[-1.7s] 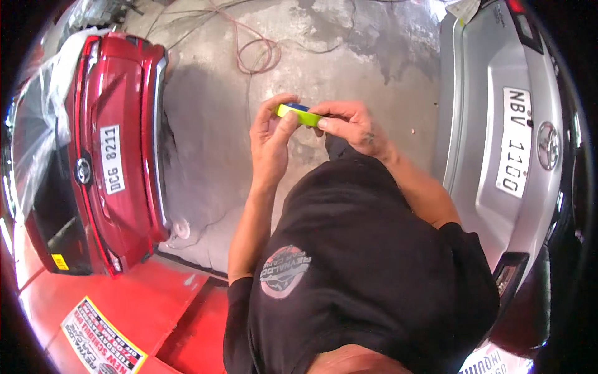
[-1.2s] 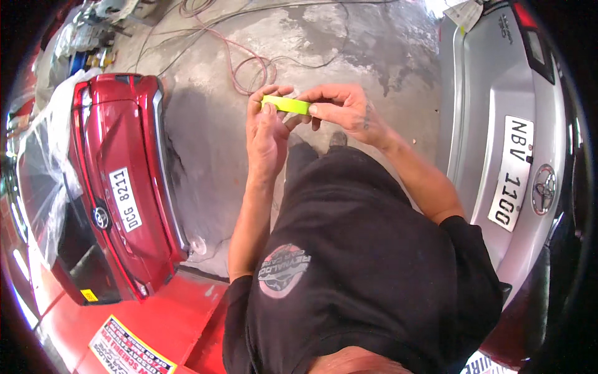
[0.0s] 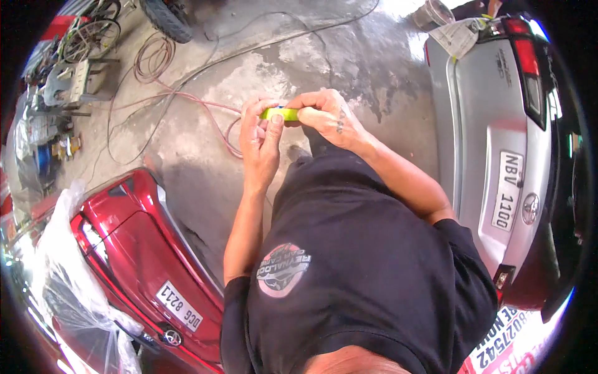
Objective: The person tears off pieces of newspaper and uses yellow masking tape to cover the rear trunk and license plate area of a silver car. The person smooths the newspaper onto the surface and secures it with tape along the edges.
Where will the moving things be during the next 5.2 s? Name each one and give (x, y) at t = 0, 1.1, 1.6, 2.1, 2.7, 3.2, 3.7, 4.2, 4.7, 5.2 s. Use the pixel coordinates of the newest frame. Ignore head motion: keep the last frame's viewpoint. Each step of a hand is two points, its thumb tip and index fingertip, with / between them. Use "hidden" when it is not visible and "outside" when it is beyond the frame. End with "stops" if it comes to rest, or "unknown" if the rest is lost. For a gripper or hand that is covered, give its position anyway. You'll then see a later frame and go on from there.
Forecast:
roll of yellow masking tape: (281, 114) outside outside outside outside hidden hidden hidden hidden outside
left hand: (281, 115)/(277, 102) outside outside outside outside unknown
right hand: (300, 113)/(288, 115) outside outside outside outside unknown

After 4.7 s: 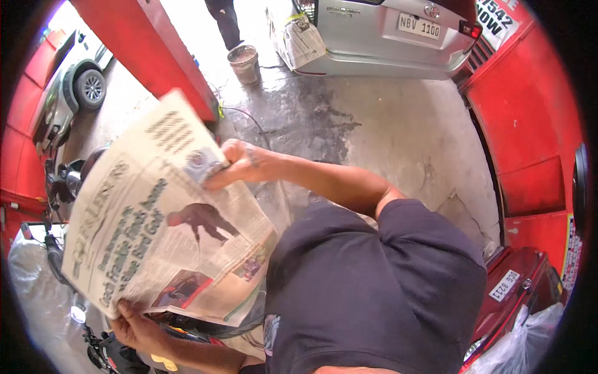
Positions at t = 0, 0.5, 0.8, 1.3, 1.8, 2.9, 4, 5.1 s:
roll of yellow masking tape: (234, 169) (301, 98) (303, 108) (377, 75) (447, 82) outside outside outside
newspaper sheet with golfer photo: (173, 224) (261, 178) (292, 162) (343, 106) (389, 82) outside outside outside
left hand: (117, 302)/(112, 295) (249, 202)/(251, 187) (273, 188)/(283, 166) (311, 133)/(308, 133) (355, 78)/(353, 77) outside outside outside
right hand: (211, 189)/(201, 183) (289, 147)/(273, 112) (309, 152)/(295, 141) (372, 93)/(370, 91) (437, 82)/(434, 83) (419, 0)/outside outside outside

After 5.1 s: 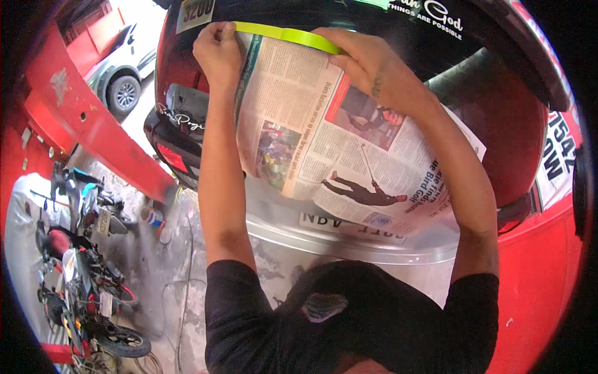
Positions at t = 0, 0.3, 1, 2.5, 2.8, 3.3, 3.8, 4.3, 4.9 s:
roll of yellow masking tape: (313, 41) (309, 37) (315, 35) (421, 69) (476, 116) (463, 112) (481, 120) (500, 156) (511, 167)
newspaper sheet with golfer photo: (332, 131) (326, 130) (317, 128) (335, 124) (341, 125) (343, 133) (354, 141) (362, 144) (377, 144)
left hand: (232, 25)/(232, 26) (224, 19)/(217, 20) (223, 19)/(224, 23) (238, 37)/(233, 21) (238, 35)/(232, 20) (244, 38)/(237, 20) (347, 74)/(345, 47) (357, 74)/(355, 49) (417, 115)/(424, 90)
right hand: (334, 60)/(314, 32) (322, 53)/(305, 27) (332, 50)/(312, 31) (424, 72)/(405, 44) (478, 132)/(467, 111) (467, 128)/(453, 107) (486, 133)/(477, 113) (505, 171)/(494, 149) (515, 182)/(508, 161)

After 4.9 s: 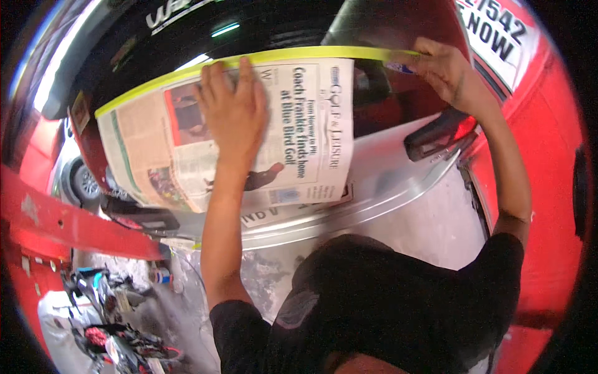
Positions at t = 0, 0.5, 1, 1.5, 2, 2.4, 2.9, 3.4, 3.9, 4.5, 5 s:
roll of yellow masking tape: (404, 61) (387, 67) (385, 67) (454, 29) (471, 101) (420, 98) (221, 34) (159, 139) (190, 261) (167, 255) (128, 231)
newspaper sheet with golfer photo: (229, 136) (240, 137) (241, 136) (229, 141) (225, 137) (220, 136) (148, 170) (141, 281) (155, 334) (159, 298) (135, 273)
left hand: (256, 84)/(246, 58) (277, 82)/(272, 58) (336, 87)/(343, 64) (342, 93)/(345, 69) (100, 117)/(94, 115) (102, 105)/(103, 105) (73, 154)/(74, 153) (59, 309)/(62, 304) (137, 360)/(131, 353) (144, 309)/(141, 306) (131, 278)/(130, 276)
right hand: (423, 74)/(394, 57) (401, 80)/(379, 64) (389, 82)/(388, 72) (464, 43)/(452, 24) (486, 96)/(481, 84) (434, 88)/(431, 73) (226, 69)/(204, 41) (193, 187)/(175, 168) (215, 287)/(207, 279) (178, 274)/(178, 268) (136, 249)/(135, 245)

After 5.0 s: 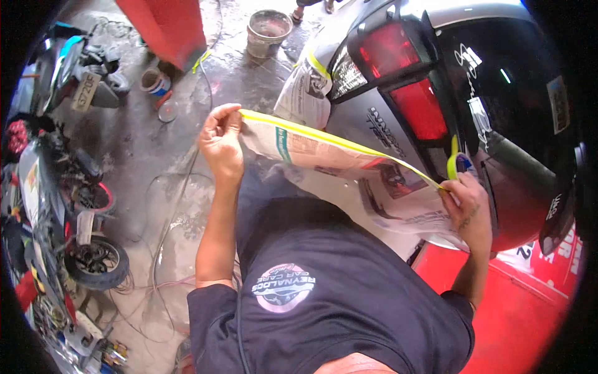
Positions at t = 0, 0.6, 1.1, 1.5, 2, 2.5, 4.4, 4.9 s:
roll of yellow masking tape: (461, 169) (492, 3) outside outside outside outside hidden hidden
newspaper sheet with golfer photo: (355, 168) (401, 90) (396, 60) (389, 52) (383, 45) (383, 43) (387, 49) (402, 51)
left hand: (239, 113)/(238, 107) (312, 105)/(312, 105) (334, 106)/(333, 109) (334, 108)/(332, 113) (338, 102)/(337, 109) (341, 101)/(338, 110) (322, 112)/(338, 86) (322, 116)/(339, 89)
right hand: (445, 193)/(448, 188) (494, 35)/(502, 36) outside outside outside outside unknown

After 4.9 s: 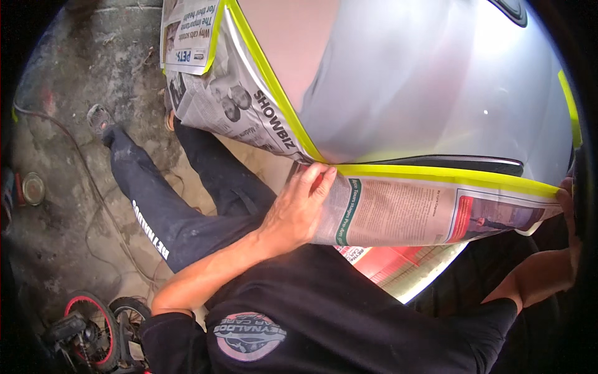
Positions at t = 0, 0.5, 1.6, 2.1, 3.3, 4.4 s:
roll of yellow masking tape: hidden (571, 160) (550, 124) (550, 122) (547, 140) (556, 151)
newspaper sheet with golfer photo: (435, 208) (433, 208) (446, 202) (447, 200) (452, 199) (457, 202)
left hand: (316, 206)/(333, 169) (313, 203)/(332, 168) (346, 206)/(369, 168) (359, 206)/(381, 166) (395, 197)/(419, 158) (392, 198)/(424, 159)

